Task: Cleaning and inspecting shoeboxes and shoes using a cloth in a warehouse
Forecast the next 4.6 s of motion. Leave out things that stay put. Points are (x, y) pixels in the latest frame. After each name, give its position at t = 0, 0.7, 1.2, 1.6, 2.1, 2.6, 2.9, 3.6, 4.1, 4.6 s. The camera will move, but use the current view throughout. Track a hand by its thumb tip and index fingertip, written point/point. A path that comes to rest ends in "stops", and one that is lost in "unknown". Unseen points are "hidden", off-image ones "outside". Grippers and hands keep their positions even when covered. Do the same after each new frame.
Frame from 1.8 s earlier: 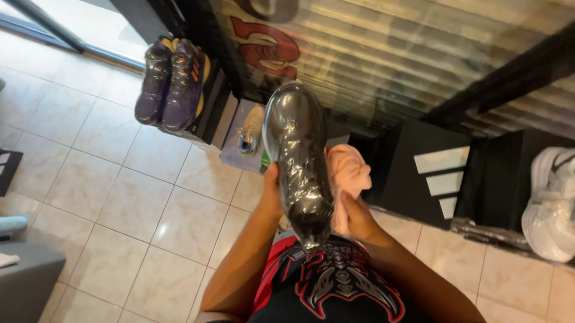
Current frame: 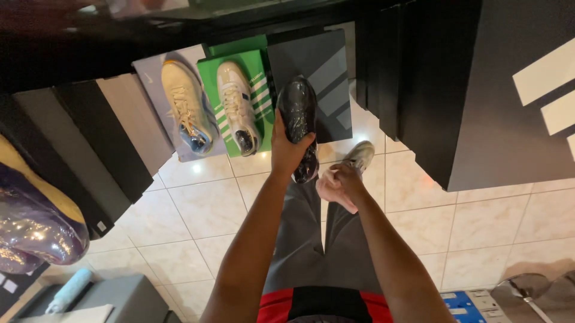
black plastic-wrapped sneaker: (299, 124) outside (540, 96) (536, 104) (503, 113) (503, 113) (503, 113) hidden hidden hidden
pink cloth: (334, 190) (383, 257) (517, 211) (497, 194) (519, 227) (372, 230) (331, 206) (299, 144) (290, 129) (290, 135)
left hand: (314, 135)/(275, 109) outside outside/(543, 46) outside/(518, 57) (501, 205)/(499, 158) (391, 258)/(373, 221) (337, 213)/(329, 199) (297, 140)/(292, 133) (290, 126)/(285, 120) (290, 131)/(286, 125)
right hand: (336, 176)/(334, 177) (374, 229)/(372, 232) (539, 210)/(548, 177) (501, 180)/(536, 143) (528, 224)/(546, 198) (392, 233)/(387, 223) (346, 206)/(346, 196) (314, 126)/(314, 120) (306, 94)/(305, 94) (312, 101)/(315, 101)

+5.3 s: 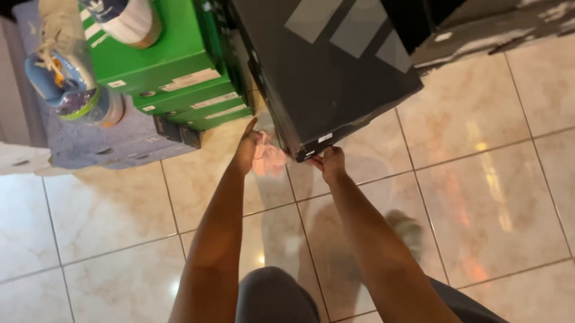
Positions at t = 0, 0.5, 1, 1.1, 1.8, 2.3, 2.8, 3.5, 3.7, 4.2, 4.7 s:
pink cloth: (268, 157) (283, 170) (350, 196) (361, 197) (445, 210) (313, 233) (264, 247) (292, 232) (305, 217) (291, 182) (290, 144)
black Adidas shoebox with grey stripes: (328, 58) (354, 104) (480, 176) (496, 176) outside (467, 247) (309, 243) (308, 238) (309, 229) (310, 217) (302, 220)
stack of black Adidas shoeboxes: (310, 151) (318, 174) (393, 205) (400, 204) (447, 194) stops
left hand: (261, 140)/(256, 121) (281, 150)/(266, 129) (364, 173)/(367, 174) (375, 171)/(376, 172) (491, 169)/(445, 132) (352, 185)/(355, 154) (275, 210)/(273, 226) (282, 198)/(279, 186) (280, 194)/(277, 179) (271, 192)/(255, 180) (273, 194)/(249, 184)
right hand: (325, 149)/(322, 146) (337, 175)/(333, 170) (418, 183)/(401, 183) (438, 182)/(418, 183) outside (493, 283)/(488, 207) (328, 227)/(336, 208) (306, 251)/(296, 243) (324, 224)/(318, 211) (299, 201)/(294, 186) (281, 169)/(293, 170)

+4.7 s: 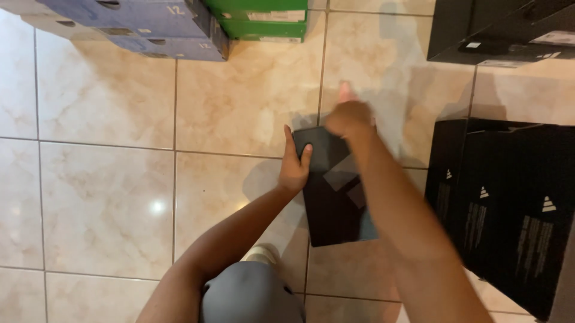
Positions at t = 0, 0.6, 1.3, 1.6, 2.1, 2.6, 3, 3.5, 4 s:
pink cloth: (346, 95) (363, 90) (350, 170) (363, 174) (368, 188) (282, 263) (317, 195) (287, 138) (299, 210)
black Adidas shoebox with grey stripes: (340, 184) (343, 184) (346, 188) (342, 184) (327, 179) (340, 179) (349, 188) (337, 180) (350, 177)
left hand: (309, 145)/(285, 125) (306, 147)/(290, 126) (309, 148)/(301, 126) (306, 146)/(297, 124) (295, 140)/(287, 121) (302, 145)/(291, 125) (318, 196)/(314, 164) (284, 145)/(280, 129) (298, 202)/(293, 210)
right hand: (325, 120)/(337, 126) (342, 123)/(346, 112) (345, 201)/(339, 190) (366, 178)/(355, 178) (364, 205)/(361, 207) (291, 271)/(280, 276) (338, 203)/(338, 170) (350, 185)/(374, 159) (379, 178)/(401, 154)

